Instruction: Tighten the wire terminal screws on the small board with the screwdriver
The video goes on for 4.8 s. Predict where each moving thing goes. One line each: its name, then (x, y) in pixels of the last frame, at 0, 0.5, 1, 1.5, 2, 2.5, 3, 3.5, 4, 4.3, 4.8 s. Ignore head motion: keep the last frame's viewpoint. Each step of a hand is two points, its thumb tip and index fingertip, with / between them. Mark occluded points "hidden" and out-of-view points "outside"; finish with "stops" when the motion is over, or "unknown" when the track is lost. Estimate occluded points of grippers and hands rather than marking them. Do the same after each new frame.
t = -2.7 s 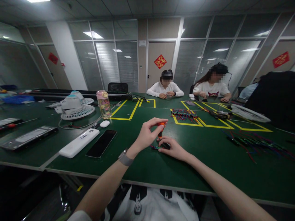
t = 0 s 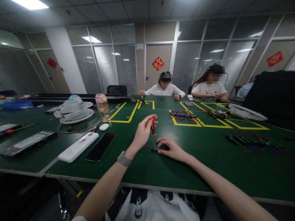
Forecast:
orange and black screwdriver: (153, 130) (156, 132) (157, 133) (157, 134) (158, 134) (157, 134) stops
left hand: (153, 120)/(157, 116) (157, 122)/(161, 117) (160, 125)/(163, 120) (161, 125)/(163, 121) (162, 127)/(165, 121) (161, 126)/(163, 120) (161, 125)/(164, 122) (162, 126)/(163, 123) (160, 124)/(163, 120) (159, 125)/(161, 120) (159, 124)/(160, 121)

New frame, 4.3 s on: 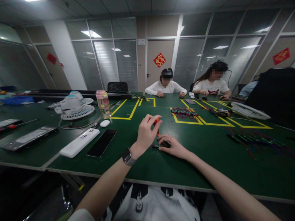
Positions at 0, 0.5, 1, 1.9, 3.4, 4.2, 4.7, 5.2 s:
left hand: (161, 122)/(163, 117) (161, 122)/(162, 119) (164, 123)/(165, 120) (165, 125)/(167, 123) (162, 122)/(165, 119) (158, 120)/(163, 114) stops

